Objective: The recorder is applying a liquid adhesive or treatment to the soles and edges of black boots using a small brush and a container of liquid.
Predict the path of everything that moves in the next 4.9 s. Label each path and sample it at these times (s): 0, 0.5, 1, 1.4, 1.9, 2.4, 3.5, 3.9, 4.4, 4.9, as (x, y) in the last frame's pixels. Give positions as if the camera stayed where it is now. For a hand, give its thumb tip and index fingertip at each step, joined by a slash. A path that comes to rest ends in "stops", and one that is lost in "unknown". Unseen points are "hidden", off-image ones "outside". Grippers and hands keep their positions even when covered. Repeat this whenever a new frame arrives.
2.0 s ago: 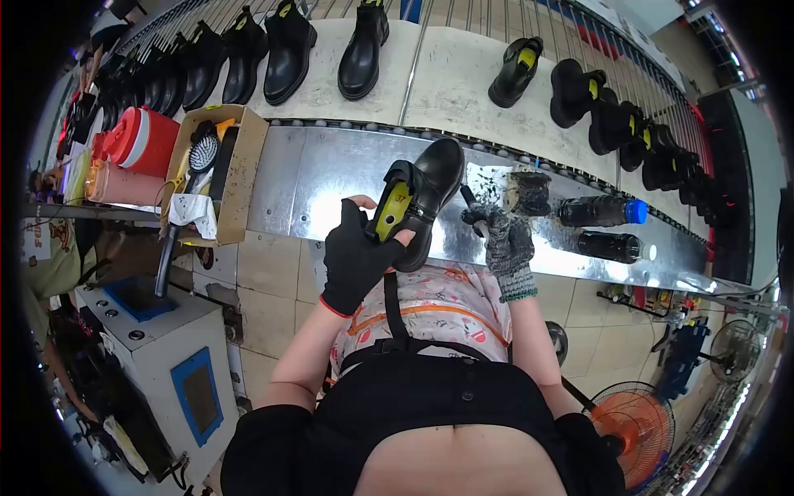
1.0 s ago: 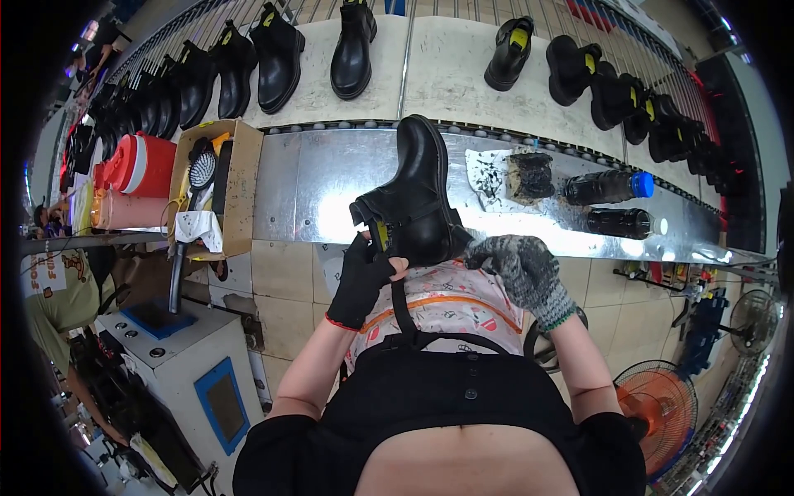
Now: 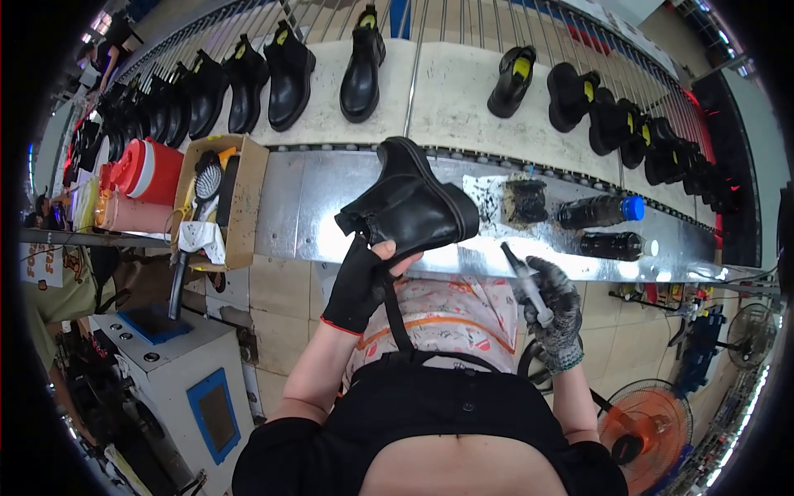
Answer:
black ankle boot with yellow insole: (409, 205) (443, 68) (465, 75) stops
small applicator brush: (525, 281) (520, 251) (526, 251) (523, 258) (496, 247) (494, 247) (494, 259) (510, 236) (510, 231) (490, 229)
left hand: (395, 244)/(397, 216) (444, 75)/(423, 66) (409, 196)/(402, 166) (408, 240)/(402, 213) (468, 225)/(473, 231) (473, 219)/(477, 219) (487, 211)/(483, 223) (487, 234)/(492, 219) (474, 231)/(483, 219) (463, 245)/(468, 235)
right hand: (564, 280)/(533, 261) (507, 253)/(519, 237) (511, 261)/(519, 251) (506, 265)/(506, 259) (482, 264)/(491, 257) (482, 262)/(491, 252) (482, 281)/(479, 277) (497, 244)/(501, 241) (495, 242)/(504, 236) (487, 242)/(495, 239)

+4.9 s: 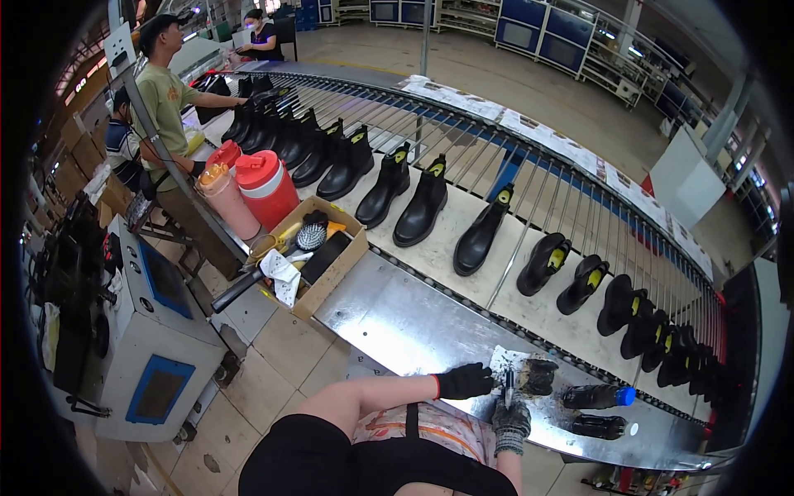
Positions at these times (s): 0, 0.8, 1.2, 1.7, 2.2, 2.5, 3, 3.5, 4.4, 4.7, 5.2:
black ankle boot with yellow insole: (481, 233) (481, 233) (481, 233) (481, 233) (481, 233) (481, 233) (499, 221) (436, 260) (422, 339) (419, 341) (423, 323)
small applicator brush: (509, 388) (513, 384) (514, 368) (500, 395) (488, 390) (479, 376) (472, 376) (475, 368) (520, 419) (521, 414) (527, 409)
left hand: (480, 394)/(488, 388) (469, 387)/(475, 382) (470, 372)/(477, 362) (373, 211)/(338, 193) (421, 299)/(407, 274) (439, 292)/(425, 267) (497, 259)/(478, 232) (434, 289)/(425, 270) (428, 299)/(428, 288) (450, 269)/(460, 295) (423, 275)/(421, 307)
right hand: (502, 398)/(509, 398) (497, 389)/(506, 385) (498, 377)/(509, 373) (482, 400)/(488, 396) (467, 396)/(476, 387) (456, 381)/(464, 371) (457, 378)/(466, 365) (459, 373)/(465, 363) (507, 419)/(524, 409) (507, 417)/(525, 405) (518, 420)/(531, 413)

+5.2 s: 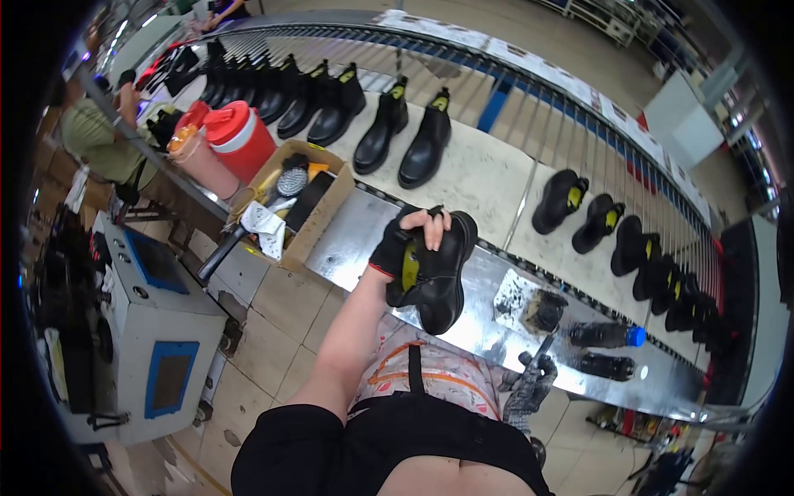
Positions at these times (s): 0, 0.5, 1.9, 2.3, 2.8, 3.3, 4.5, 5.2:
black ankle boot with yellow insole: (434, 270) (479, 279) (468, 273) (448, 262) (436, 259) (435, 255) (442, 276) (460, 311)
small applicator brush: (540, 355) (537, 309) (507, 285) (484, 284) (470, 301) (477, 320) (508, 329) (502, 338)
left hand: (423, 212)/(423, 249) (447, 242)/(440, 275) (449, 239)/(442, 272) (424, 208)/(422, 249) (402, 189)/(407, 227) (400, 176)/(412, 209) (429, 246)/(399, 230) (435, 337)/(434, 301)
right hand: (531, 366)/(543, 358) (535, 343)/(537, 328) (496, 344)/(500, 311) (470, 343)/(476, 305) (471, 331)/(461, 317) (489, 336)/(478, 335) (525, 326)/(512, 330) (513, 342)/(499, 339)

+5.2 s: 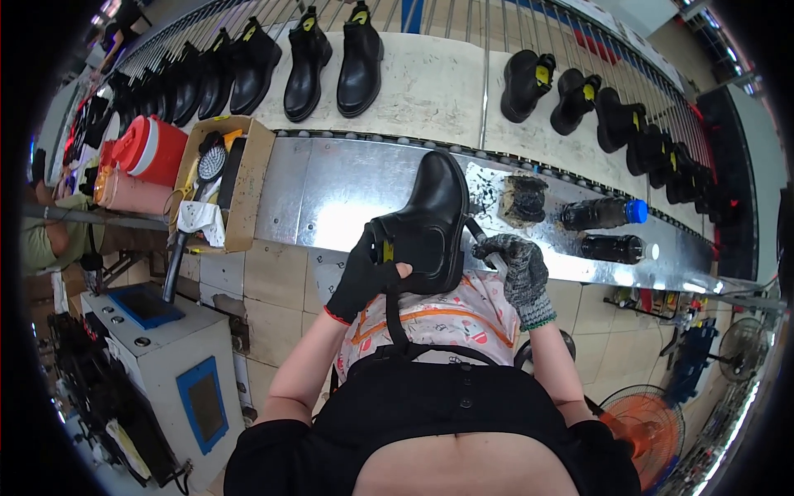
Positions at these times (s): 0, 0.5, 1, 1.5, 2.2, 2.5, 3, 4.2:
black ankle boot with yellow insole: (424, 227) (434, 226) (446, 214) (441, 189) (481, 70) stops
small applicator brush: (485, 244) (499, 271) (519, 291) (553, 267) (520, 242) (521, 243) (521, 250) (525, 237)
left hand: (407, 265)/(395, 223) (425, 267)/(421, 236) (430, 237)/(431, 218) (413, 199)/(424, 191) (495, 74)/(462, 58) (462, 118)/(442, 108) (467, 142)/(454, 104) (473, 186)/(465, 197)
right hand: (499, 247)/(483, 246) (527, 261)/(497, 269) (533, 313)/(514, 309) (562, 270)/(558, 242) (508, 251)/(516, 244) (505, 258)/(514, 243) (505, 260)/(517, 241) (509, 242)/(517, 240)

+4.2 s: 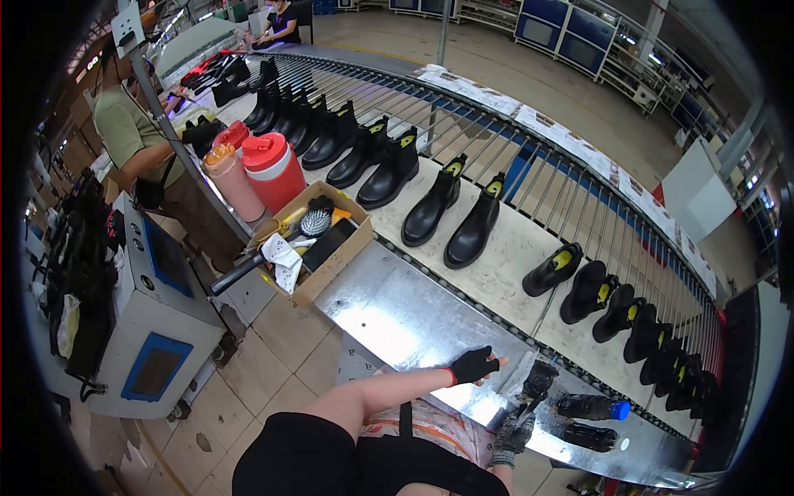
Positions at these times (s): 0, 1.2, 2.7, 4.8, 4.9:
black ankle boot with yellow insole: (474, 224) (474, 224) (474, 224) (446, 297) (439, 318)
small applicator brush: (526, 413) (490, 394) (511, 396) (510, 395) (515, 401)
left hand: (506, 359)/(495, 365) (486, 362)/(484, 366) (451, 303)/(456, 304) (459, 304)/(445, 281) (454, 328)/(440, 300)
right hand: (512, 412)/(519, 413) (475, 403)/(483, 399) (497, 400)/(507, 399) (499, 403)/(500, 399) (504, 401)/(505, 398)

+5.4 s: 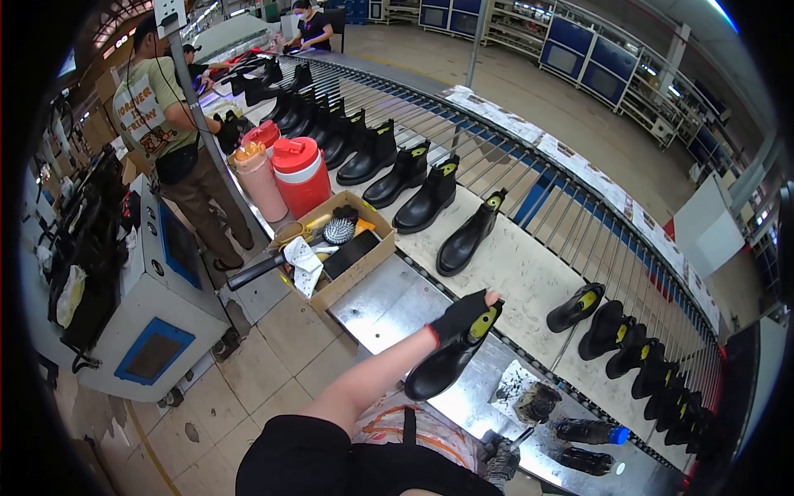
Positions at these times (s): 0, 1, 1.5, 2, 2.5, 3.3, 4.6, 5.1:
black ankle boot with yellow insole: (453, 350) (460, 355) (479, 356) (484, 364) (483, 362) (466, 342) (446, 329) (454, 333)
small applicator brush: (520, 439) (519, 448) (527, 426) (534, 381) (519, 376) (496, 368) (481, 401) (501, 405)
left hand: (494, 296)/(499, 301) (442, 300)/(465, 346) (448, 308)/(458, 353) (455, 327)/(457, 365) (452, 327)/(458, 363) (429, 276)/(446, 327) (433, 263)/(439, 260) (451, 306)/(431, 276)
right hand: (505, 438)/(501, 439) (526, 444)/(531, 438) (522, 446)/(522, 440) (514, 426)/(526, 401) (498, 429)/(514, 397) (483, 409)/(485, 385) (514, 399)/(480, 395) (528, 403)/(500, 402)

